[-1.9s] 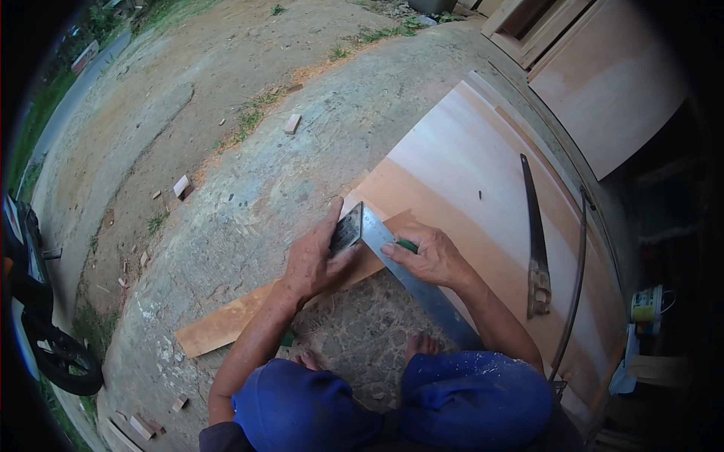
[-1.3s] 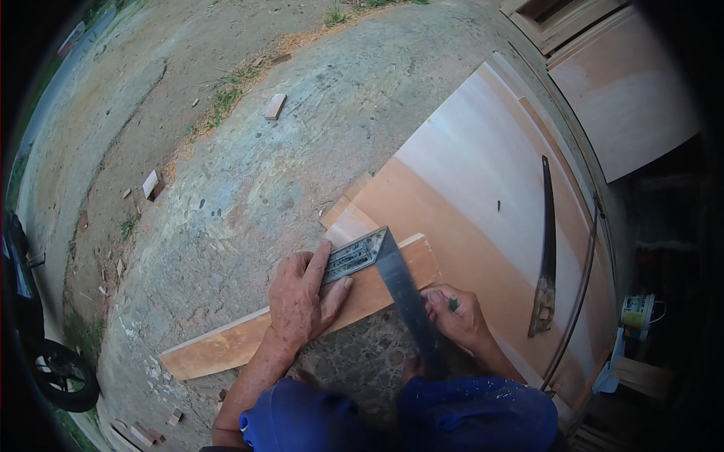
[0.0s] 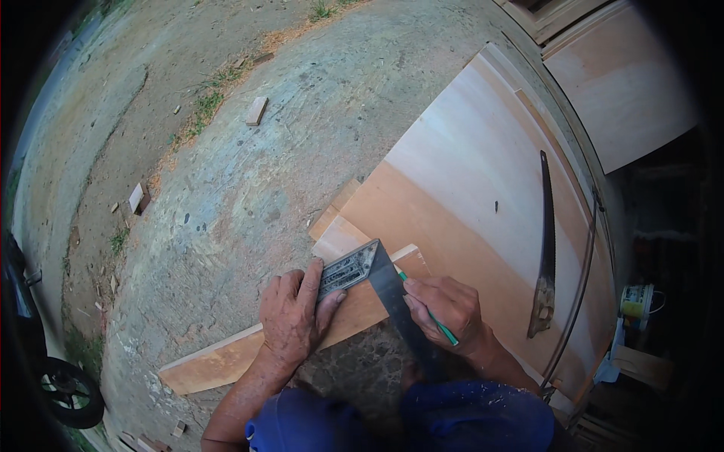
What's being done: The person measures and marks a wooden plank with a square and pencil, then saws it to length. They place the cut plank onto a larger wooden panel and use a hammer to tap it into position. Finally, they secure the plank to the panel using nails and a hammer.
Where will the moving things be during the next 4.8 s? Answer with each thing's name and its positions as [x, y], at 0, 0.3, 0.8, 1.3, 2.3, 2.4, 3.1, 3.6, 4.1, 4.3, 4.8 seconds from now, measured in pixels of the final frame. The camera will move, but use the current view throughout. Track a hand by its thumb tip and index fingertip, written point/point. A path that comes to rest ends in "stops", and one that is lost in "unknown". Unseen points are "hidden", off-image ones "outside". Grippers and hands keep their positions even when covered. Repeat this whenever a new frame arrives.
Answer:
wooden plank: [300, 325] [297, 327] [282, 327] [259, 341] [267, 332] [264, 331] [258, 329] [259, 327] [260, 330] [258, 330] [260, 336]
metal try square: [385, 277] [389, 278] [519, 261] [505, 237] [511, 244] stops
green pencil: [430, 311] [465, 359] [525, 332] [514, 285] [492, 258] stops
hand saw with wooden handle: [547, 251] [547, 251] [547, 251] [547, 251] [593, 246] [625, 260] [493, 422] [497, 421] [502, 421] [492, 410] [499, 414]
left hand: [336, 296]/[314, 260] [337, 288]/[316, 252] [326, 324]/[296, 301] [317, 306]/[305, 294] [341, 287]/[312, 278] [337, 282]/[309, 269] [361, 259]/[343, 224] stops
right hand: [412, 296]/[412, 285] [441, 346]/[444, 331] [501, 313]/[526, 289] [511, 300]/[530, 258] [564, 301]/[573, 274] [587, 315]/[597, 278] [493, 432]/[519, 402] [502, 429]/[524, 398] [509, 432]/[527, 399] [496, 429]/[519, 393] [504, 432]/[523, 394]

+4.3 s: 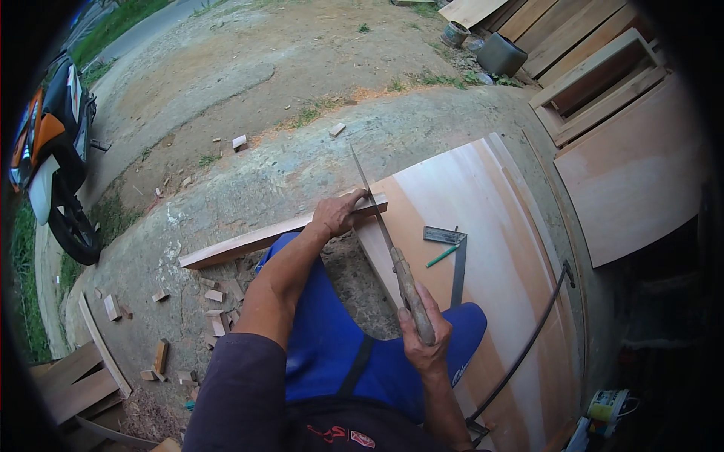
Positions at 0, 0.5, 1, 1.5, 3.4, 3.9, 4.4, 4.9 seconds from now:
hand saw with wooden handle: [393, 249] [397, 253] [389, 236] [382, 224] [415, 271] [413, 272] [408, 270] [407, 267]
left hand: [362, 215]/[363, 196] [361, 212]/[363, 192] [361, 214]/[361, 195] [362, 216]/[352, 195] [365, 218]/[349, 208] stops
right hand: [400, 312]/[420, 283] [406, 319]/[424, 291] [396, 295]/[414, 267] [391, 277]/[407, 249] [428, 342]/[443, 311] [431, 350]/[445, 321] [431, 355]/[446, 327] [437, 362]/[452, 333]

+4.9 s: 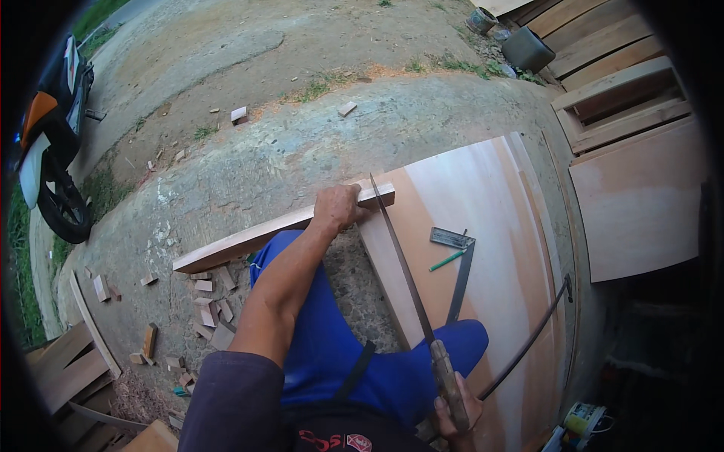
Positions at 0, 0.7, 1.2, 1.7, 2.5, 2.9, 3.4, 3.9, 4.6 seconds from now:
hand saw with wooden handle: [419, 305] [378, 179] [376, 188] [377, 182] [413, 288] [412, 289] [411, 291] [411, 296] [385, 211]
right hand: [431, 382]/[449, 356] [392, 252]/[405, 222] [390, 260]/[402, 231] [390, 256]/[402, 225] [424, 356]/[438, 328] [422, 361]/[438, 331] [423, 362]/[437, 333] [425, 372]/[441, 344] [403, 290]/[414, 260]

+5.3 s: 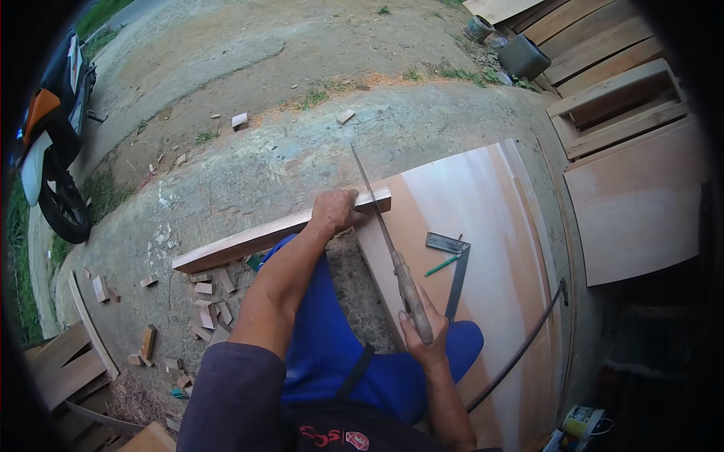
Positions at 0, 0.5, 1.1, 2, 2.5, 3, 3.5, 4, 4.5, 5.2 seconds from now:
wooden plank: [282, 229] [282, 230] [291, 224] [296, 226] [292, 227] [291, 226] [292, 224] [279, 223] [280, 218] [280, 216]
hand saw with wooden handle: [393, 249] [384, 223] [391, 204] [419, 304] [418, 303] [417, 295] [416, 290] [426, 289] [485, 243] [485, 238]
small wooden offcut block: hidden hidden hidden hidden hidden hidden hidden [402, 218] [402, 218] [292, 243]
left hand: [370, 217]/[353, 202] [370, 220]/[352, 207] [377, 211]/[364, 200] [375, 218]/[363, 203] [379, 219]/[361, 203] [377, 218]/[358, 204] [372, 217]/[358, 203] [373, 219]/[354, 204] [370, 213]/[377, 172] [292, 260]/[282, 235]
right hand: [407, 318]/[420, 288] [400, 293]/[411, 263] [398, 260]/[412, 229] [429, 377]/[443, 350] [426, 369]/[441, 343] [425, 366]/[438, 340] [419, 354]/[433, 324] [419, 351]/[437, 323] [475, 304]/[471, 286] [489, 304]/[496, 285]

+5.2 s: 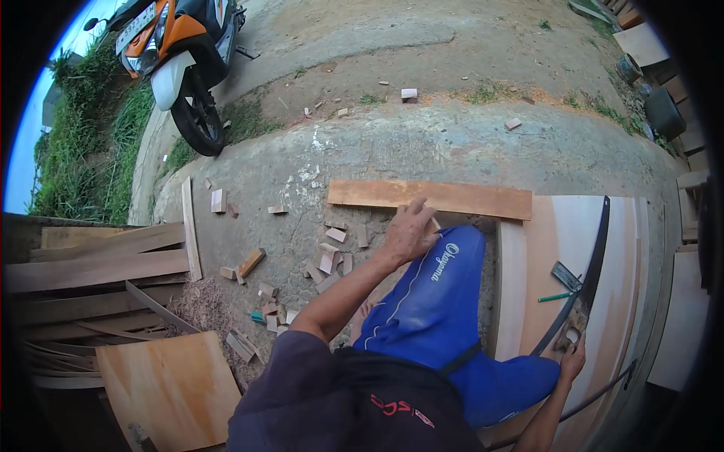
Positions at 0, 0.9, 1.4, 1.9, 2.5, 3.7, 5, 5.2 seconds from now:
wooden plank: [430, 197] [427, 217] [515, 209] [568, 193] [585, 215] [576, 200] [582, 213] [574, 187]
metal try square: [569, 303] [569, 303] [569, 303] [569, 303] [575, 332] [567, 341] stops
green pencil: [554, 297] [554, 297] [554, 297] [554, 297] [557, 323] [565, 327] stops
hand saw with wooden handle: [590, 280] [583, 277] [578, 353] [571, 371] stops
left hand: [428, 240]/[426, 214] [398, 236]/[399, 236] [516, 200]/[512, 220] [555, 212]/[555, 165] [561, 229]/[573, 198] [511, 213]/[512, 195] [523, 198]/[519, 185] [497, 177]/[509, 167]
right hand: [570, 345]/[583, 329] [549, 325]/[569, 309] [537, 379]/[556, 371] [540, 313]/[552, 300] [555, 326]/[559, 330] [559, 210]/[562, 217] [555, 222]/[558, 228] [598, 328]/[599, 330]

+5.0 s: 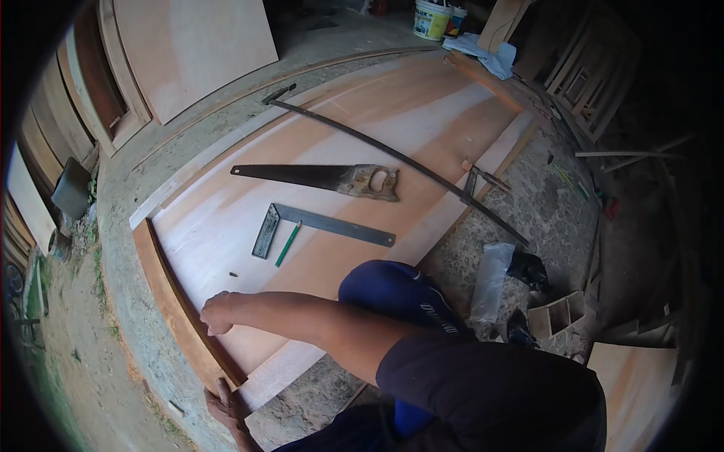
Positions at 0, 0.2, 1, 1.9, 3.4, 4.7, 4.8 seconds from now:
wooden plank: [181, 311] [172, 311] [233, 234] hidden hidden hidden hidden
hammer with lime-green handle: [560, 173] [560, 173] [560, 173] hidden [563, 155] stops
left hand: [219, 380]/[212, 380] [224, 391]/[207, 382] [298, 216]/[291, 186] [497, 171]/[501, 151] [505, 172]/[503, 149] [506, 174]/[503, 152] unknown
right hand: [211, 332]/[214, 317] [262, 196]/[263, 189] [545, 249]/[551, 247] [537, 265]/[546, 256] [548, 172]/[549, 171] [554, 178]/[553, 175] [552, 177]/[551, 173]

